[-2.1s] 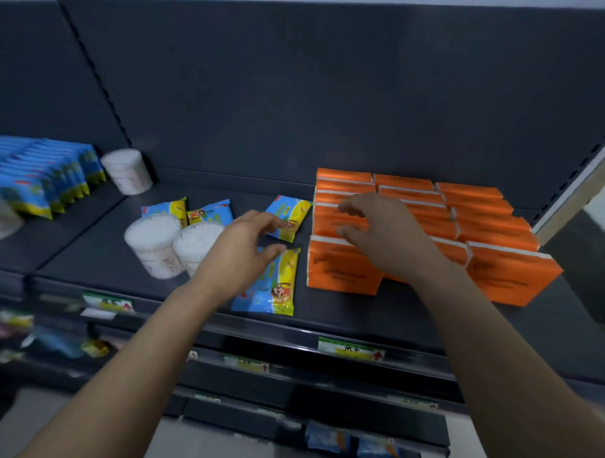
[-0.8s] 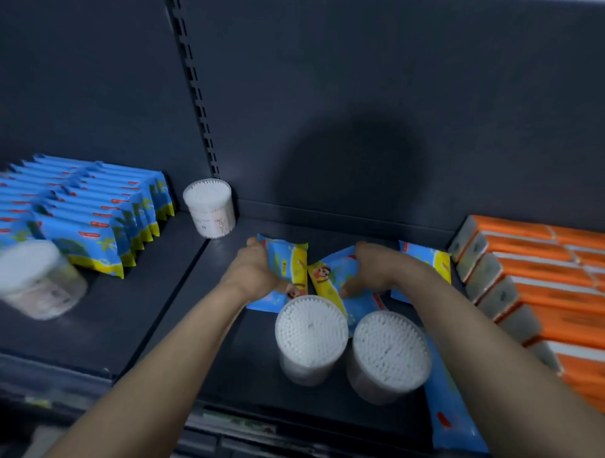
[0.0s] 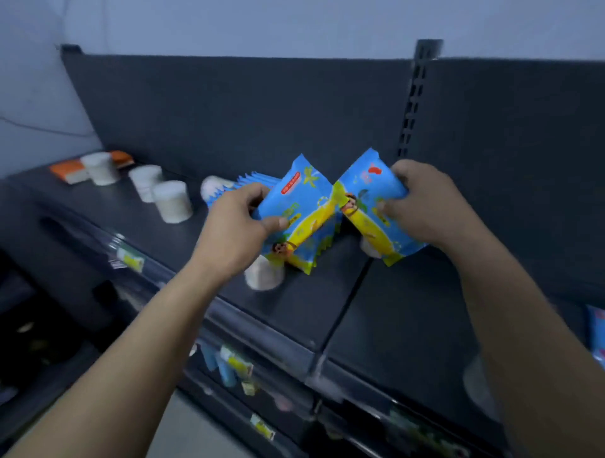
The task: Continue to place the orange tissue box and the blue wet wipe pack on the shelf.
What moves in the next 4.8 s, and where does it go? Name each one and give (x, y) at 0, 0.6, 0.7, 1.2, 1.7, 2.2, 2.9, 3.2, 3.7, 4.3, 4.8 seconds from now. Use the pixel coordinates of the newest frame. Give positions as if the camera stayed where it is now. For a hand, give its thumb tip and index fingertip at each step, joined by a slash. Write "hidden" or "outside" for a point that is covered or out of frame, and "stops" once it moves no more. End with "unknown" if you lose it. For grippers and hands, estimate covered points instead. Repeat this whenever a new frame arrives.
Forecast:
blue wet wipe pack: (295, 208) (199, 206) (207, 207) (234, 230) (229, 232) (234, 233) (226, 230) stops
blue wet wipe pack: (376, 206) (276, 197) (278, 202) (294, 236) (296, 254) (301, 252) (311, 260) stops
left hand: (286, 223)/(280, 214) (190, 213)/(190, 204) (198, 215)/(200, 206) (222, 230)/(229, 219) (224, 229)/(227, 199) (228, 231)/(229, 204) (210, 198)/(211, 183) (158, 171)/(163, 165) (80, 150)/(80, 145) (49, 142)/(48, 139) (83, 164)/(62, 161)
right hand: (382, 202)/(386, 192) (271, 191)/(266, 177) (273, 196)/(267, 184) (287, 227)/(281, 217) (287, 242)/(282, 234) (292, 236)/(279, 226) (263, 190)/(267, 184) (210, 167)/(222, 158) (118, 147)/(128, 139) (92, 136)/(95, 133) (109, 157)/(99, 145)

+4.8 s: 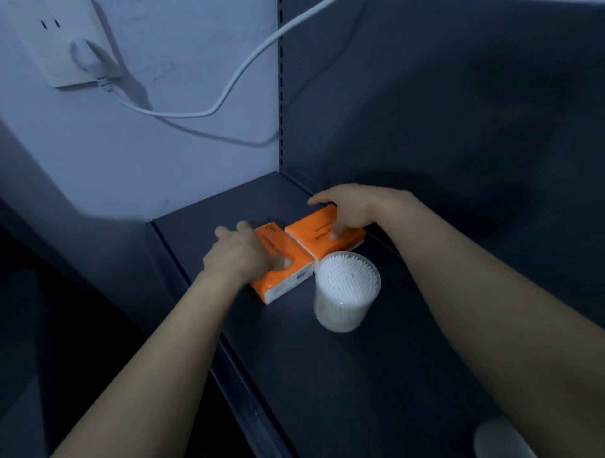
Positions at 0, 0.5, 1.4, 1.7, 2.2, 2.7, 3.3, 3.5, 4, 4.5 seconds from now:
orange tissue pack: (281, 262) (277, 246) (539, 347) hidden hidden hidden hidden hidden hidden hidden
orange tissue pack: (324, 232) (336, 236) outside hidden hidden hidden hidden hidden hidden hidden
left hand: (290, 262)/(243, 232) (292, 257)/(254, 232) (595, 333)/(479, 259) unknown
right hand: (332, 240)/(306, 199) (336, 246)/(328, 213) outside unknown

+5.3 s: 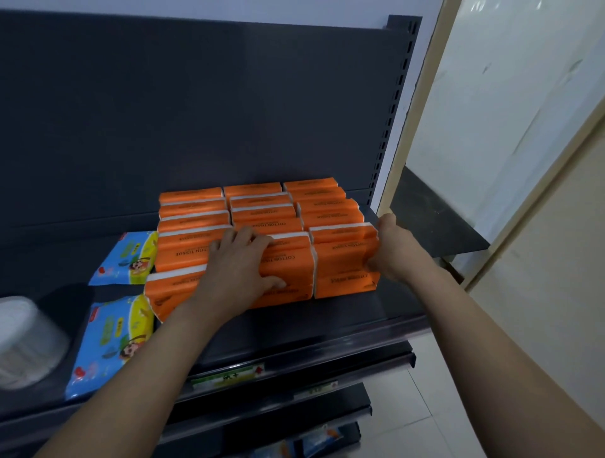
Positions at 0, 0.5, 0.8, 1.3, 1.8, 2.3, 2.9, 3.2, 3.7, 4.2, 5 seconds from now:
blue wet wipe pack: (111, 343) (111, 343) (111, 343) (111, 343) (111, 343) (111, 343) (111, 343) (118, 338) outside outside hidden
blue wet wipe pack: (127, 258) (127, 258) (127, 258) (127, 258) (127, 258) (127, 258) (129, 265) (136, 267) (98, 228) outside outside
left hand: (290, 275)/(277, 230) (348, 268)/(331, 220) (346, 260)/(328, 215) (301, 234)/(290, 211) (55, 297)/(54, 276) (3, 313)/(12, 288) (127, 317)/(89, 309) (132, 324)/(99, 326) outside outside unknown
right hand: (377, 260)/(379, 225) (375, 213)/(369, 221) (343, 203)/(344, 210) (324, 187)/(321, 173) (114, 244)/(112, 213) (75, 264)/(62, 241) (133, 261)/(89, 254) (145, 262)/(95, 260) (67, 236)/(54, 211) outside outside

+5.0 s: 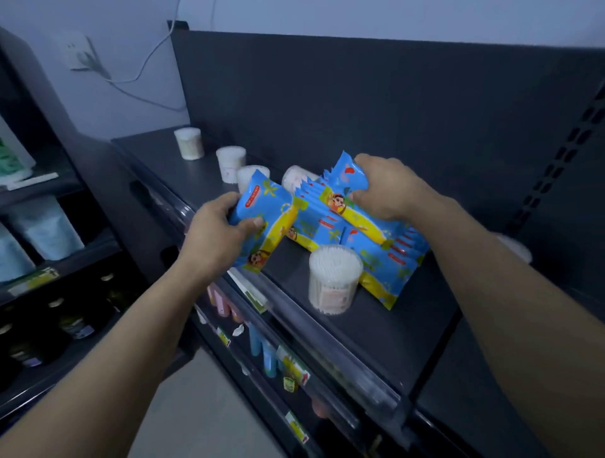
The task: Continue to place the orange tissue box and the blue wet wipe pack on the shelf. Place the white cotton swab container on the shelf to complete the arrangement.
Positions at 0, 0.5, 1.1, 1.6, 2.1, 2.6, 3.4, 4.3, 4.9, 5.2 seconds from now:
blue wet wipe pack: (265, 219) (303, 223) (308, 236) (313, 239) (312, 239) (301, 235) stops
blue wet wipe pack: (359, 200) (372, 227) (368, 253) (370, 257) (372, 261) hidden hidden hidden (370, 267) (370, 267)
white cotton swab container: (232, 163) (232, 163) (232, 163) (232, 163) (232, 163) (232, 163) (230, 162) (228, 143) (344, 305) (493, 417)
white cotton swab container: (251, 176) (251, 176) (251, 176) (251, 176) (251, 176) (251, 176) (247, 180) (241, 152) (449, 422) outside
left hand: (263, 218)/(258, 213) (295, 225)/(299, 215) (305, 232)/(319, 218) (296, 238)/(310, 215) (305, 232)/(313, 207) (252, 171)/(258, 165) (234, 163)/(241, 140) (232, 119)/(242, 135) (354, 274)/(411, 272) (545, 407)/(546, 347)
right hand: (354, 192)/(358, 178) (358, 220)/(364, 206) (375, 251)/(371, 242) (362, 253)/(361, 240) (368, 241)/(363, 233) (290, 171)/(300, 165) (233, 177)/(263, 170) (236, 152)/(265, 124) (425, 389)/(593, 366) outside

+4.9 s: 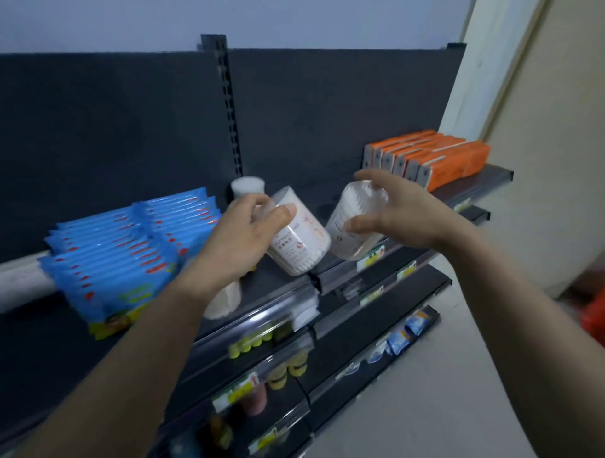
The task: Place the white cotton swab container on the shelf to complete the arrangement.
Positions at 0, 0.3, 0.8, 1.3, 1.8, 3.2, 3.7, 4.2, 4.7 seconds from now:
white cotton swab container: (376, 192) (376, 192) (376, 192) (376, 192) (376, 192) (366, 224) (362, 233) stops
white cotton swab container: (295, 232) (347, 217) (328, 176) (324, 173) (328, 185) (342, 177) (329, 187) (332, 187) (338, 189)
white cotton swab container: (356, 220) (421, 201) (395, 156) (352, 148) (348, 175) (362, 173) (350, 179) (351, 181) (359, 184)
left hand: (296, 204)/(280, 200) (352, 195)/(325, 188) (330, 161)/(307, 153) (332, 175)/(306, 152) (339, 187)/(311, 169) (379, 209)/(357, 195) (334, 178)/(306, 166) (338, 184)/(311, 171) (345, 190)/(319, 178)
right hand: (345, 220)/(352, 167) (410, 201)/(413, 158) (390, 157)/(392, 122) (349, 151)/(341, 126) (345, 181)/(326, 160) (381, 210)/(362, 192) (346, 177)/(338, 157) (346, 180)/(334, 161) (358, 189)/(340, 175)

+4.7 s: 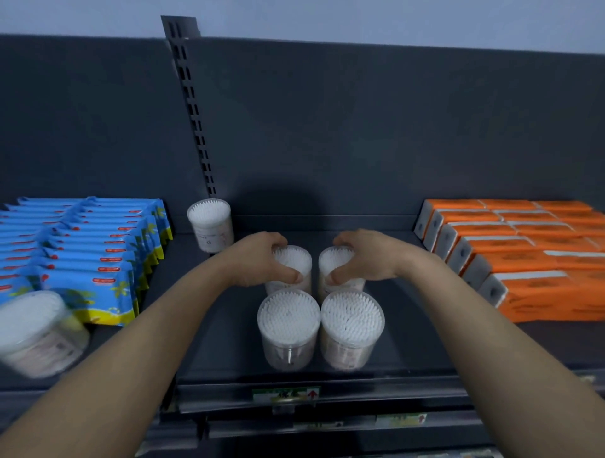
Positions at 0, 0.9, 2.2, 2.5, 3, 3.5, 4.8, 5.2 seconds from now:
white cotton swab container: hidden outside outside outside outside outside (219, 206) (273, 202)
white cotton swab container: hidden outside outside outside outside outside (249, 202) (316, 185)
left hand: (302, 274)/(290, 237) (128, 263)/(122, 253) outside outside outside outside (198, 207)/(216, 182) (274, 199)/(275, 170)
right hand: (326, 280)/(331, 241) (179, 239)/(185, 217) outside outside outside outside (262, 187)/(328, 160) (322, 183)/(351, 153)

